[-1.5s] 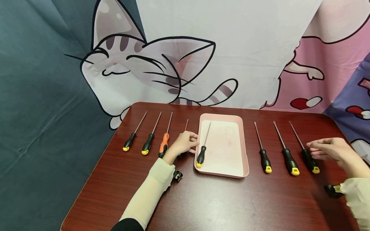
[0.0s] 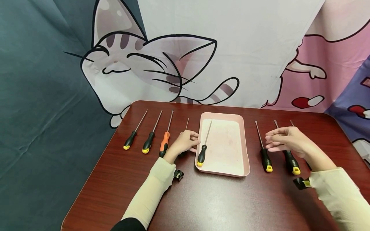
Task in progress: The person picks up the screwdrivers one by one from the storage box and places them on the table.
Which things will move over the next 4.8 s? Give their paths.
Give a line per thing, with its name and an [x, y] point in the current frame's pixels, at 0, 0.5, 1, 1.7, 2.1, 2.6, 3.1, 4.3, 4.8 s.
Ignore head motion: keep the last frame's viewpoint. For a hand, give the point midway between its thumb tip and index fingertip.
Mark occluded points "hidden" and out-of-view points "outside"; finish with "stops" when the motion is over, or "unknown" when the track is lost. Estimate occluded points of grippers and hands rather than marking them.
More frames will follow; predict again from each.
right hand: [268, 138] [245, 140] [232, 142] [218, 148] [211, 150] [205, 151] [201, 152] [202, 156] [203, 156]

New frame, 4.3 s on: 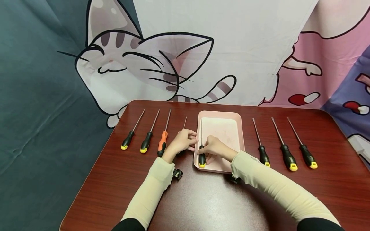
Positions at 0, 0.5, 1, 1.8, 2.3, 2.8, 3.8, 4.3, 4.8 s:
black and yellow screwdriver: [202, 146] [203, 146] [205, 146] [209, 143] [215, 143] [221, 142] [236, 142] [245, 142] [250, 141]
right hand: [200, 155] [202, 155] [204, 154] [209, 150] [216, 149] [221, 148] [237, 148] [245, 148] [251, 146]

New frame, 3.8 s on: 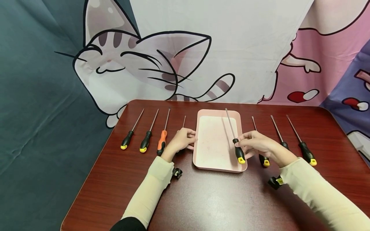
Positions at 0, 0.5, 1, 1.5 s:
black and yellow screwdriver: [235, 140] [244, 140] [249, 139] [260, 137]
right hand: [236, 146] [244, 146] [250, 144] [262, 143]

